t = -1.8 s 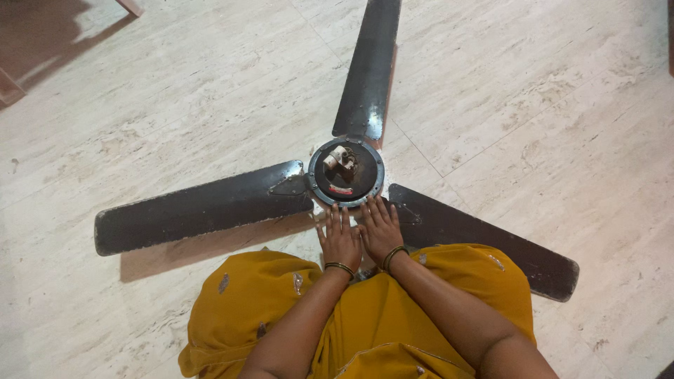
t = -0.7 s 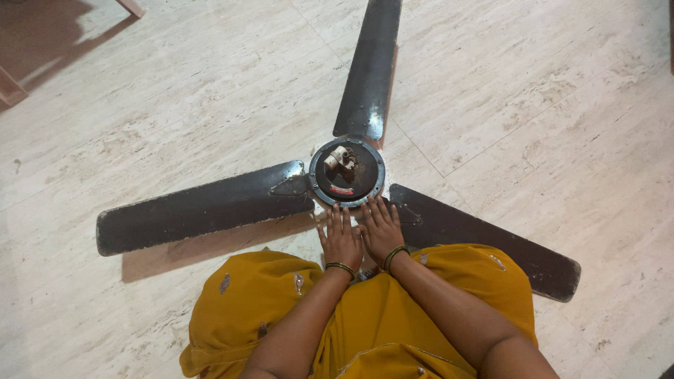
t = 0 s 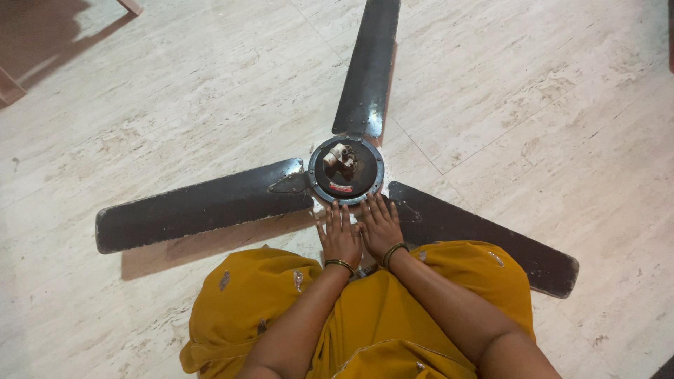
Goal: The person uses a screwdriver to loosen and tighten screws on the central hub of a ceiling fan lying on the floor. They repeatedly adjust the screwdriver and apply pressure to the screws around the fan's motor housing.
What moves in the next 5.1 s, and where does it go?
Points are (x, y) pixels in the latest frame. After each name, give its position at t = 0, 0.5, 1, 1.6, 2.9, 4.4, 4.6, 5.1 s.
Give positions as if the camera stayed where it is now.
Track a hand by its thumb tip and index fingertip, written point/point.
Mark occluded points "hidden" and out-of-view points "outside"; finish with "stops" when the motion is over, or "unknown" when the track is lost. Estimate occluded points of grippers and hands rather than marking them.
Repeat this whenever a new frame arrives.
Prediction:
green-handled screwdriver: hidden hidden (401, 242) hidden (389, 193) (374, 193) stops
left hand: (357, 226)/(344, 206) (353, 220)/(338, 200) (307, 211)/(296, 204) (319, 214)/(310, 203) (347, 229)/(343, 216) (337, 212)/(321, 206) (333, 213)/(327, 209) (334, 215)/(329, 214)
right hand: (361, 224)/(364, 200) (364, 227)/(361, 203) (362, 254)/(352, 241) (378, 253)/(383, 242) (383, 197)/(392, 197) (379, 201)/(378, 192) stops

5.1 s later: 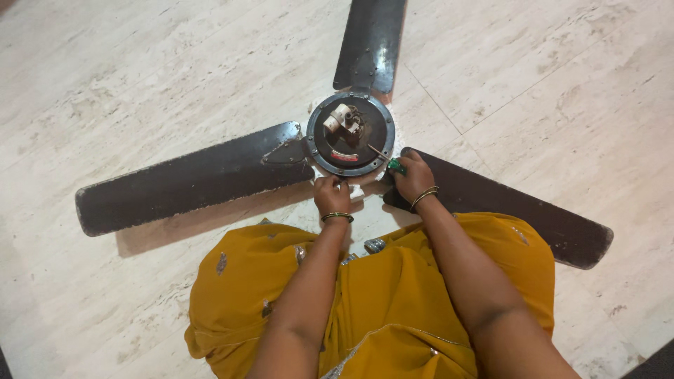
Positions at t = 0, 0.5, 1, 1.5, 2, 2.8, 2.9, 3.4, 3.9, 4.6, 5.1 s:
green-handled screwdriver: (392, 163) (393, 145) (397, 145) (384, 162) (401, 155) (415, 140) (417, 138) (428, 126) (417, 126) (405, 125) (403, 122)
detached black fan blade: (500, 204) (500, 204) (500, 204) (500, 204) (500, 204) (500, 204) (500, 204) (500, 204) (491, 194) stops
left hand: (344, 182)/(339, 180) (343, 182)/(339, 178) (342, 182)/(339, 181) (377, 177)/(383, 190) (349, 175)/(347, 177) (342, 178)/(337, 177) (338, 177)/(335, 176) (369, 189)/(363, 194) (402, 183)/(405, 192) (413, 184)/(419, 187) (412, 179)/(419, 181)
right hand: (394, 167)/(394, 161) (392, 151)/(394, 147) (390, 150)/(396, 143) (380, 176)/(379, 175) (394, 173)/(388, 164) (403, 160)/(404, 153) (404, 159)/(407, 152) (412, 145)/(416, 139) (404, 145)/(407, 139) (398, 142)/(401, 139) (400, 139)/(402, 135)

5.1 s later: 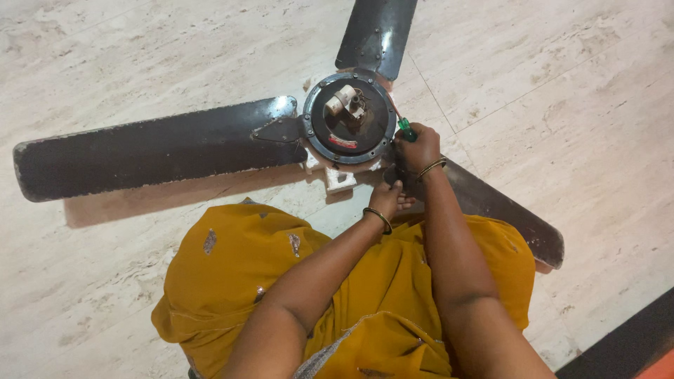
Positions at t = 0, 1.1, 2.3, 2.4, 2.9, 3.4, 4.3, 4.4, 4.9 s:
green-handled screwdriver: (403, 124) (397, 124) (400, 127) (406, 127) (418, 142) (433, 148) (465, 169) (473, 171) (469, 159)
black ceiling fan with round motor hub: (349, 118) (349, 118) (352, 118) (351, 119) (354, 117) (356, 117) (355, 116) (356, 116) (362, 118)
detached black fan blade: (477, 204) (453, 216) (452, 215) (453, 214) (430, 208) (437, 209) (437, 217) (441, 214) (454, 237)
left hand: (400, 182)/(405, 185) (384, 174)/(385, 183) (381, 174)/(381, 153) (381, 176)/(381, 151) (382, 175)/(385, 148) (385, 175)/(387, 147) (390, 172)/(388, 146) (391, 172)/(387, 146) (392, 171)/(394, 149)
right hand: (398, 140)/(401, 136) (388, 140)/(391, 137) (383, 134)/(387, 130) (387, 132)/(391, 129) (419, 144)/(426, 139) (430, 149)/(441, 139) (447, 171)/(456, 162) (453, 173)/(461, 165) (448, 169)/(457, 163)

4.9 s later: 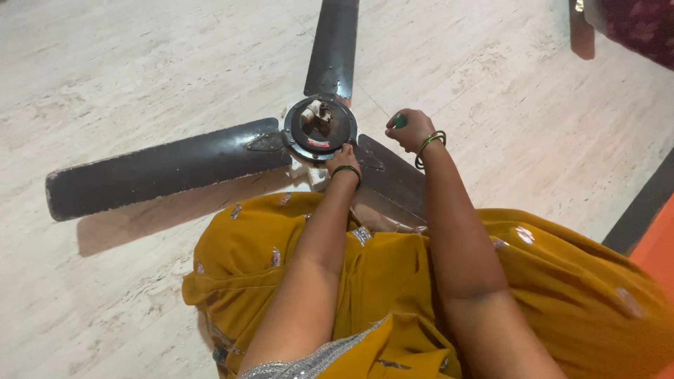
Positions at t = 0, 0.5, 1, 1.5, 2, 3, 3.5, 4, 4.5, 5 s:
green-handled screwdriver: (398, 122) (390, 144) (357, 139) (354, 134) (358, 134) (351, 132) (353, 132) (360, 137) (368, 143) (376, 148)
detached black fan blade: (406, 189) (417, 195) (427, 191) (424, 191) (427, 187) (424, 193) (419, 202) stops
left hand: (351, 163)/(349, 147) (356, 168)/(348, 144) (352, 167)/(345, 143) (351, 172)/(344, 150) (358, 170)/(350, 150) (348, 171)/(342, 151) (348, 171)/(341, 151) (347, 154)/(341, 142) (342, 145)/(344, 140) (343, 144)/(339, 140)
right hand: (386, 132)/(391, 128) (382, 152)/(384, 147) (349, 138)/(353, 136) (345, 137)/(349, 134) (348, 140)/(348, 138) (349, 137)/(349, 134) (347, 141)/(350, 138) (348, 138)/(349, 140) (340, 144)/(346, 143) (373, 141)/(376, 130)

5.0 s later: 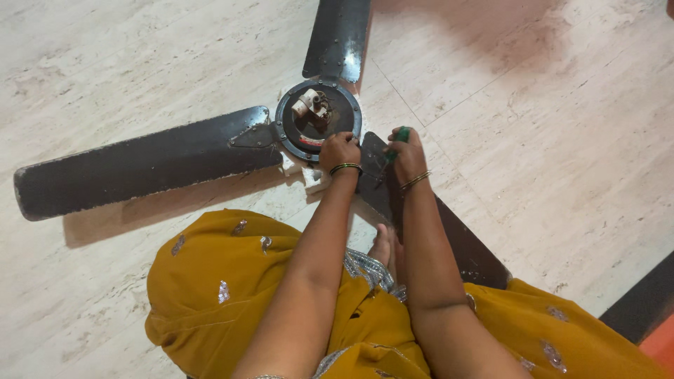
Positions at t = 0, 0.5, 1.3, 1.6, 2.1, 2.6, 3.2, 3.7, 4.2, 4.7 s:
green-handled screwdriver: (393, 151) (388, 131) (374, 130) (370, 129) (374, 127) (373, 128) (364, 128) stops
right hand: (390, 141)/(395, 128) (381, 134)/(391, 122) (369, 134)/(377, 121) (368, 135)/(369, 122) (374, 131)/(374, 116) (372, 132)/(374, 115) (362, 134)/(360, 118) (358, 131)/(359, 113) stops

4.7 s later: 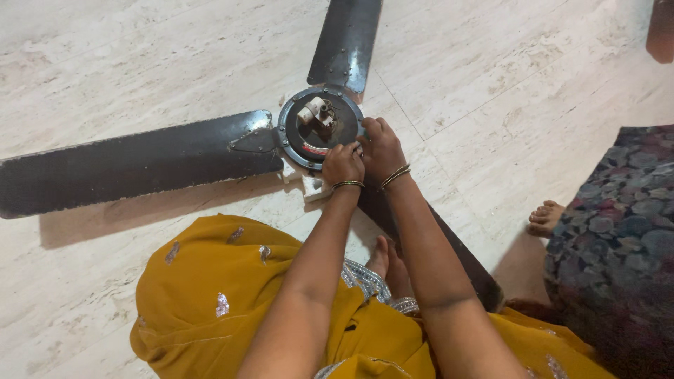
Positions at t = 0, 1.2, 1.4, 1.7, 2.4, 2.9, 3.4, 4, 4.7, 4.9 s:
green-handled screwdriver: (364, 135) hidden hidden hidden (387, 132) (377, 136) (366, 134) (371, 135) (362, 136) (368, 133)
right hand: (361, 138)/(364, 122) (354, 144)/(356, 126) (352, 143)/(355, 123) (354, 141)/(359, 121) (386, 127)/(397, 114) (371, 133)/(380, 120) (360, 132)/(368, 118) (369, 136)/(376, 122) (360, 138)/(367, 123) (361, 134)/(373, 119)

